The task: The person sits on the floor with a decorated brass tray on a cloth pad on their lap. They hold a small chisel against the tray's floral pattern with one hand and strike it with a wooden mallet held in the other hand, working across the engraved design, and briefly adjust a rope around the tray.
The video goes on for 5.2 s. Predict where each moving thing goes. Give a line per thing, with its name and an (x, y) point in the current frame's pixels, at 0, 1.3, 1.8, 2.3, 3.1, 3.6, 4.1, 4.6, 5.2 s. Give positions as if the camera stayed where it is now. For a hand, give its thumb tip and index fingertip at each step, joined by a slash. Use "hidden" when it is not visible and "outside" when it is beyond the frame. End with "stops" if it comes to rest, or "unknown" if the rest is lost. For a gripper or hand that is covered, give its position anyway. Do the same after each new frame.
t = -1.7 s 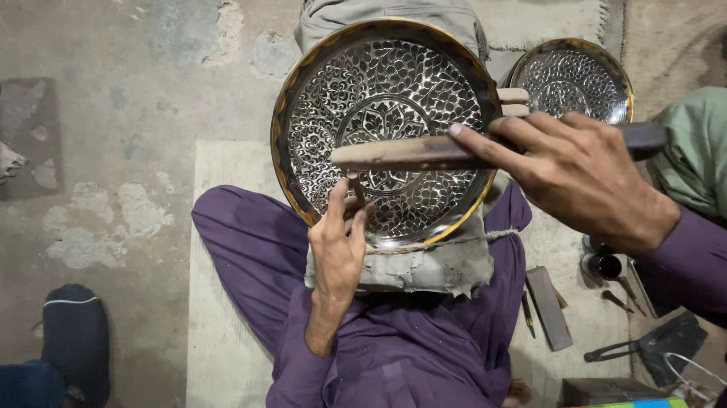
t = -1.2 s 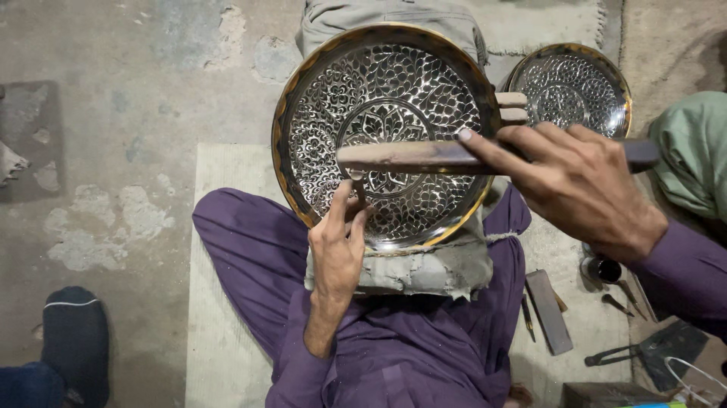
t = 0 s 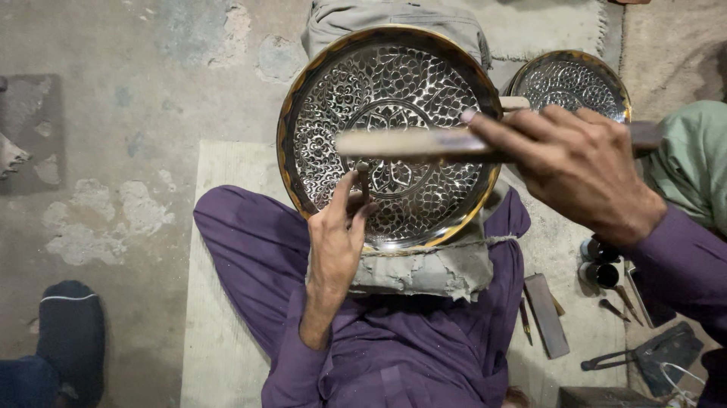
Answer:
long wooden mallet stick: (495, 142) (483, 135) (486, 135) (487, 143) (499, 169) (500, 171) (500, 172) (496, 179) (491, 173)
small metal chisel: (365, 182) (374, 178) (374, 179) (375, 179) (378, 183) (381, 184) (384, 182) (386, 182) (393, 174)
left hand: (362, 209)/(355, 169) (376, 201)/(372, 163) (375, 200)/(373, 164) (374, 202)/(372, 168) (374, 205)/(374, 166) (375, 204)/(376, 167) (374, 204)/(379, 167) (373, 202)/(383, 163) (379, 198)/(391, 164)
right hand: (502, 155)/(475, 119) (522, 176)/(507, 119) (522, 180)/(509, 121) (518, 182)/(499, 135) (520, 183)/(500, 146) (524, 191)/(502, 147) (528, 192)/(504, 150) (518, 194)/(503, 154) (516, 199)/(507, 153)

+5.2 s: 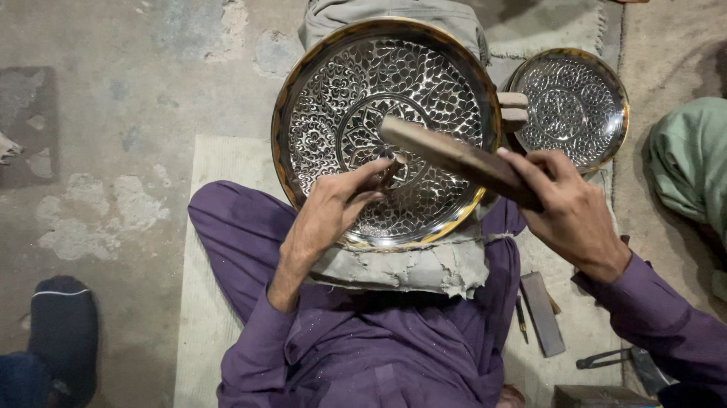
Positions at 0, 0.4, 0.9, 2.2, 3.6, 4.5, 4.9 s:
long wooden mallet stick: (488, 171) (497, 130) (479, 142) (493, 151) (495, 136) (508, 144) (496, 175)
left hand: (377, 195)/(389, 161) (376, 194)/(380, 157) (371, 196)/(378, 155) (376, 190)/(377, 153) (375, 196)/(379, 157) (379, 195)/(385, 157) (377, 191)/(384, 155)
right hand: (514, 197)/(505, 150) (513, 170)/(518, 119) (507, 165)/(497, 127) (507, 163)/(490, 126) (513, 185)/(502, 140) (519, 187)/(515, 147) (525, 189)/(513, 159)

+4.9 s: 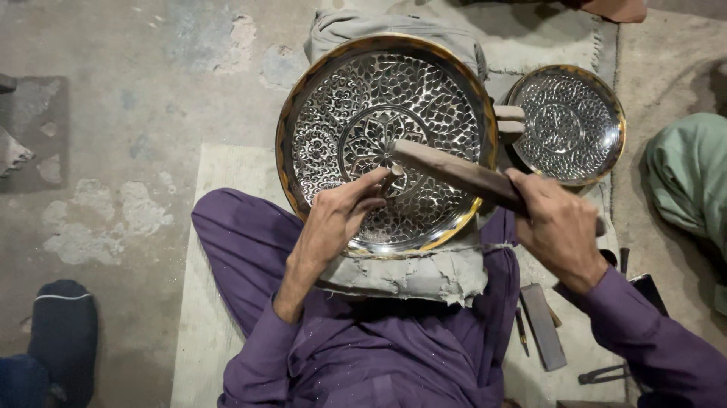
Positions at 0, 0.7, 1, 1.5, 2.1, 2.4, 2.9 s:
long wooden mallet stick: (495, 187) (519, 140) (492, 144) (525, 142) (494, 175) (497, 179) (500, 166)
right hand: (524, 201)/(513, 171) (501, 199)/(508, 165) (502, 197)/(499, 157) (509, 185)/(515, 157) (517, 205)/(506, 155) (519, 201)/(504, 159) (525, 203)/(510, 153)

